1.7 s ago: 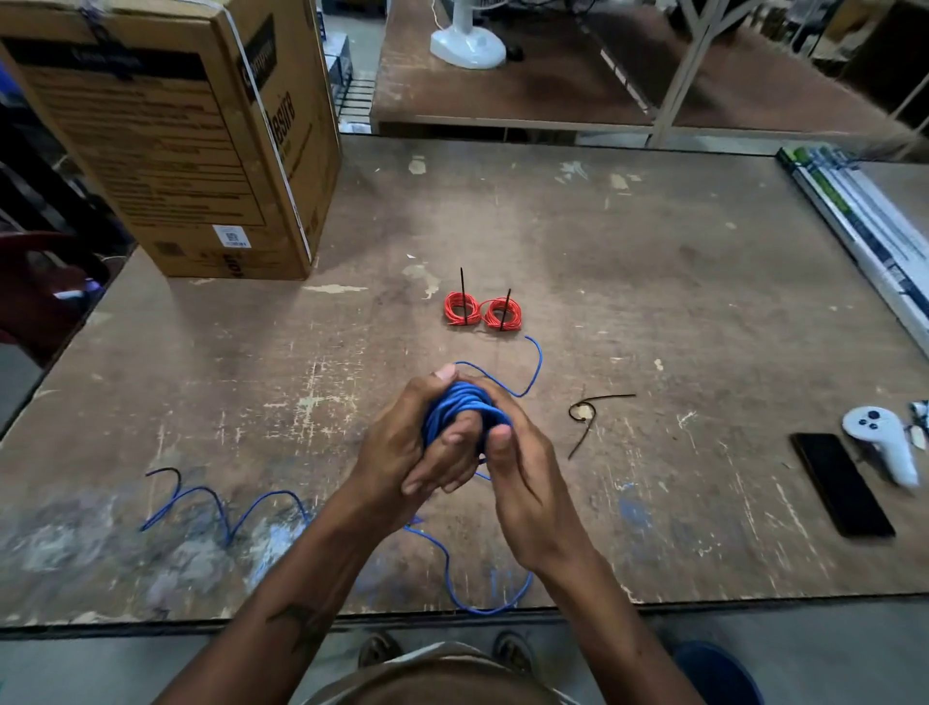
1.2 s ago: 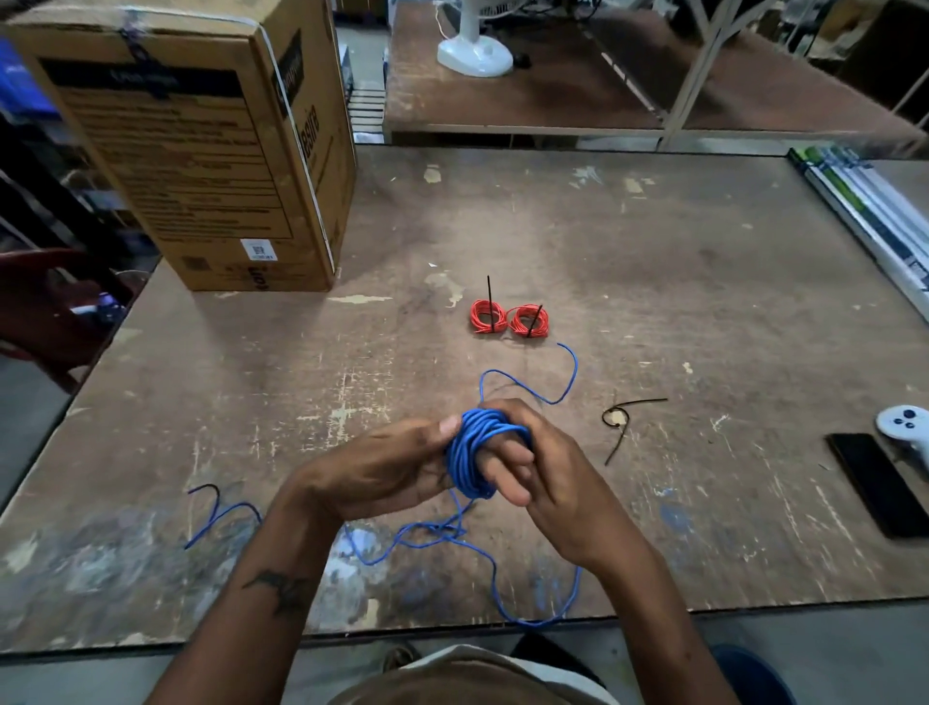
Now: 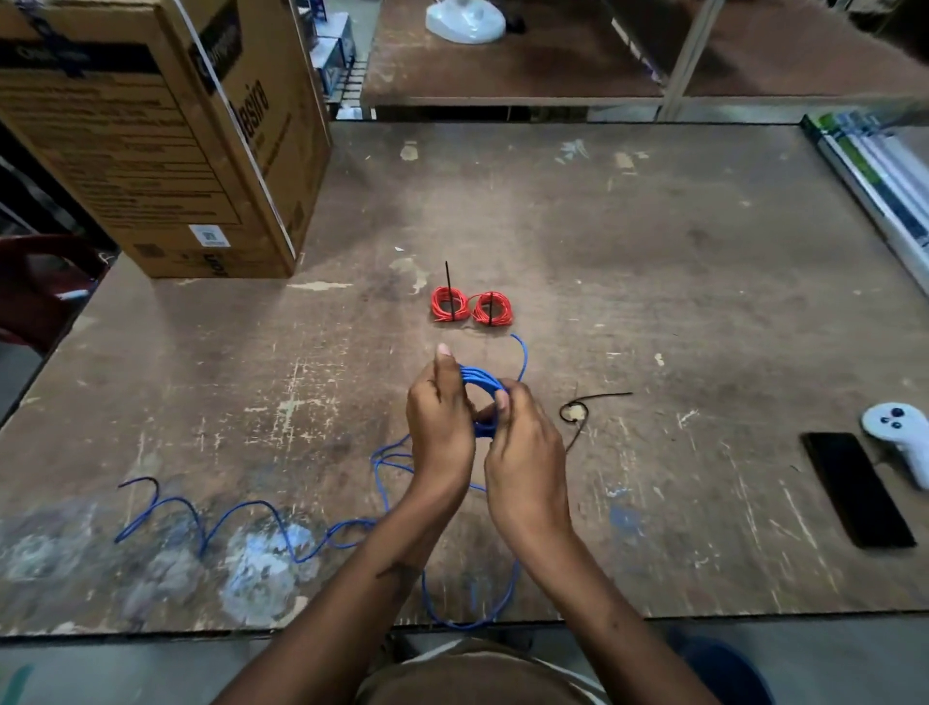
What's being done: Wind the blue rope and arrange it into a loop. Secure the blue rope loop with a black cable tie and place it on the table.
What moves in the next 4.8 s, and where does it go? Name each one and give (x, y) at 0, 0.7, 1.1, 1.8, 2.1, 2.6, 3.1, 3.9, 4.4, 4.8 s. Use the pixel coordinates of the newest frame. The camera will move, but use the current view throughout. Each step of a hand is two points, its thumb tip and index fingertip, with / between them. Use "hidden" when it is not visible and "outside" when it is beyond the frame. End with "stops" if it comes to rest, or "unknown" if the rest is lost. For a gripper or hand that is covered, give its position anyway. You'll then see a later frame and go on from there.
blue rope: (480, 397) (535, 400) (536, 401) (544, 402) (547, 399) (538, 374) (544, 390) (516, 405) (490, 407) (478, 420)
black cable tie: (595, 397) (595, 397) (595, 397) (595, 397) (577, 400) (578, 367) (568, 420) (522, 390) (513, 481) (524, 387)
left hand: (441, 344)/(461, 391) (531, 356)/(531, 400) (550, 355)/(541, 389) (544, 373)/(550, 392) (540, 371)/(546, 392) (528, 349)/(529, 379) (555, 380)/(546, 378) (508, 384)/(524, 385) (478, 380)/(496, 375) (471, 385)/(489, 376)
right hand: (504, 388)/(493, 383) (557, 372)/(551, 383) (561, 370)/(567, 391) (597, 399)/(586, 393) (594, 400)/(592, 395) (582, 392)/(577, 383) (549, 403)/(544, 412) (518, 418)/(509, 414) (504, 438)/(486, 426) (507, 412)/(494, 408)

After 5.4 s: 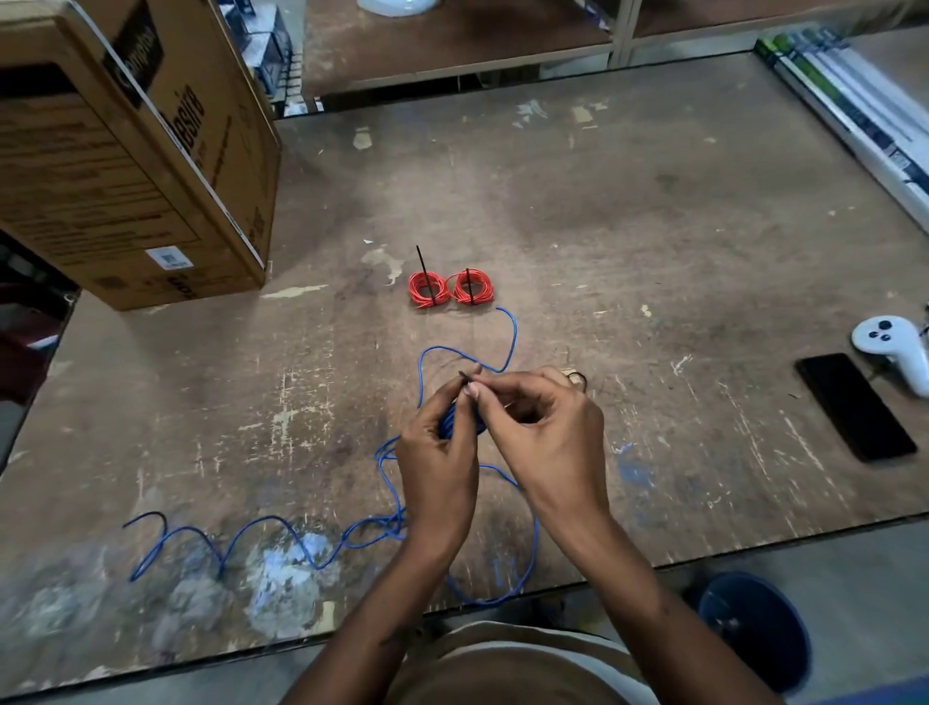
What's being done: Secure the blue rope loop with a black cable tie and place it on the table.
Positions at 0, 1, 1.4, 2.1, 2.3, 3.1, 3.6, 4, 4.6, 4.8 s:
blue rope: (451, 422) (444, 423) (442, 424) (444, 425) (444, 425) (445, 428) (448, 428) (452, 435) (488, 456) (476, 457)
black cable tie: (467, 379) (466, 389) (466, 388) (469, 390) (469, 390) (463, 391) (462, 388) (459, 390) (481, 399) (469, 401)
left hand: (464, 393)/(470, 373) (458, 392)/(471, 375) (459, 394)/(471, 377) (461, 394)/(476, 377) (462, 396)/(477, 381) (457, 399)/(471, 387) (464, 397)/(478, 385) (466, 401)/(486, 399) (471, 424)/(505, 422) (458, 419)/(491, 424)
right hand: (480, 385)/(480, 372) (476, 393)/(480, 396) (478, 392)/(481, 398) (478, 395)/(483, 399) (478, 395)/(483, 399) (475, 395)/(480, 401) (475, 388)/(474, 387) (461, 388)/(465, 377) (472, 354)/(470, 362) (462, 341)/(462, 348)

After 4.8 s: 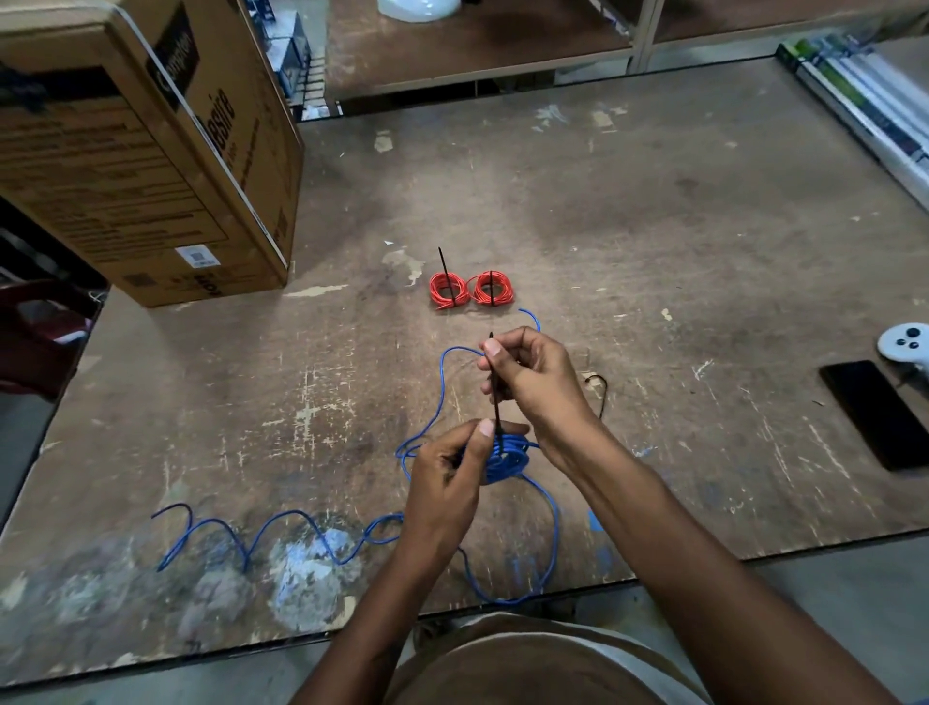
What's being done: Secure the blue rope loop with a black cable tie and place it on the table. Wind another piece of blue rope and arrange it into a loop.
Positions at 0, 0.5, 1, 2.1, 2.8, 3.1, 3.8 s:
blue rope: (502, 456) (465, 449) (469, 430) (411, 318) (404, 291) stops
blue rope: (392, 519) (392, 519) (392, 519) (392, 519) (392, 519) (349, 393) (289, 567)
black cable tie: (496, 400) (453, 369) (462, 336) (415, 265) (397, 275) stops
left hand: (486, 417)/(518, 424) (468, 410)/(482, 406) (462, 389)/(483, 398) (427, 320)/(415, 308) (393, 313)/(394, 297) (423, 365)/(421, 367) (375, 455)/(363, 439)
right hand: (489, 341)/(488, 348) (443, 383)/(436, 388) (457, 348)/(447, 351) (420, 312)/(415, 294) (423, 303)/(415, 288) (467, 334)/(468, 334) (434, 411)/(433, 409)

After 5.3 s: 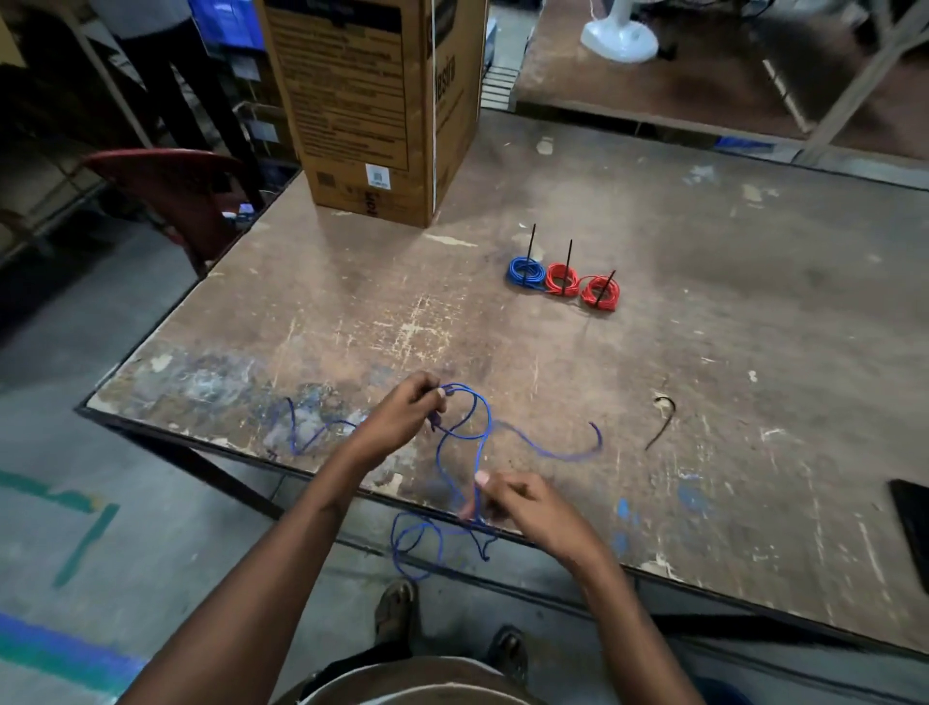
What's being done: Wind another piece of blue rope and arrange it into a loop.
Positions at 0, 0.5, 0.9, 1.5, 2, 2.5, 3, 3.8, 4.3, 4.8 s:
blue rope: (462, 451) (495, 419) (473, 448) (512, 434) (534, 442) (592, 434) (581, 426) (547, 466) (545, 470) (573, 463)
left hand: (435, 393)/(438, 399) (477, 383)/(482, 377) (503, 392)/(498, 376) (466, 344)/(470, 367) (546, 325)/(550, 312) (513, 390)/(503, 338) (529, 329)/(539, 334) (537, 311)/(561, 302) (523, 349)/(525, 315) (515, 330)/(566, 336)
right hand: (475, 470)/(470, 510) (474, 442)/(498, 471) (509, 389)/(502, 399) (543, 411)/(540, 414) (527, 345)/(518, 334) (612, 337)/(604, 354) (619, 386)/(599, 398) (563, 341)/(543, 346) (555, 355)/(550, 383) (557, 363)/(534, 366)

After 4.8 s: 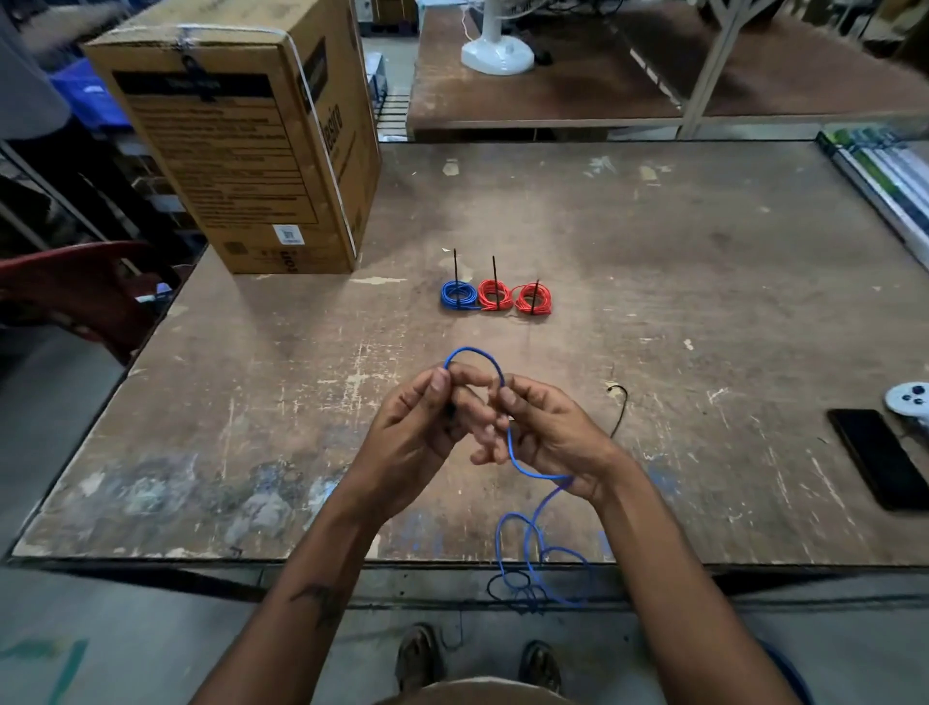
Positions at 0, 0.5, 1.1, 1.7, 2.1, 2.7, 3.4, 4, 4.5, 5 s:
blue rope: (534, 487) (507, 537) (549, 444) (454, 459) (513, 401) (478, 417) (512, 426) (458, 353) (496, 430) (453, 349)
left hand: (444, 374)/(493, 370) (460, 349)/(485, 328) (488, 399)/(532, 425) (467, 359)/(465, 312) (471, 394)/(506, 398) (477, 361)/(507, 380) (501, 409)/(545, 439) (473, 349)/(484, 333) (486, 409)/(535, 426) (467, 353)/(479, 342)
right hand: (495, 393)/(475, 399) (461, 434)/(440, 442) (523, 316)/(514, 332) (466, 477)/(444, 480) (529, 375)/(516, 399) (488, 458)/(468, 480) (531, 371)/(530, 371) (470, 485)/(453, 475) (523, 389)/(516, 386) (486, 495)/(469, 504)

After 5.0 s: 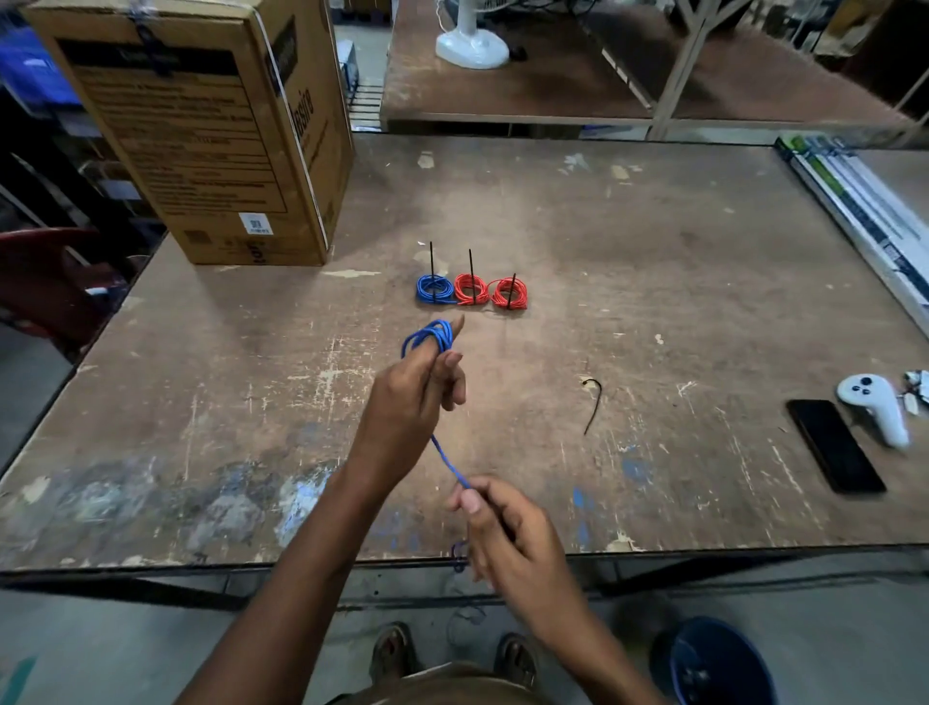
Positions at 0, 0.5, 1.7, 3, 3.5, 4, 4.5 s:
blue rope: (433, 342) (499, 428) (476, 374) (491, 409) (507, 402) (501, 416) (496, 382)
left hand: (446, 346)/(458, 335) (488, 394)/(530, 446) (473, 357)/(500, 386) (486, 401)/(517, 425) (499, 387)/(556, 397) (501, 404)/(513, 450) (485, 362)/(531, 383)
right hand: (467, 489)/(449, 499) (506, 385)/(507, 377) (458, 481)/(441, 473) (551, 418)/(527, 440) (498, 451)/(484, 473) (549, 423)/(527, 435) (486, 449)/(467, 467)

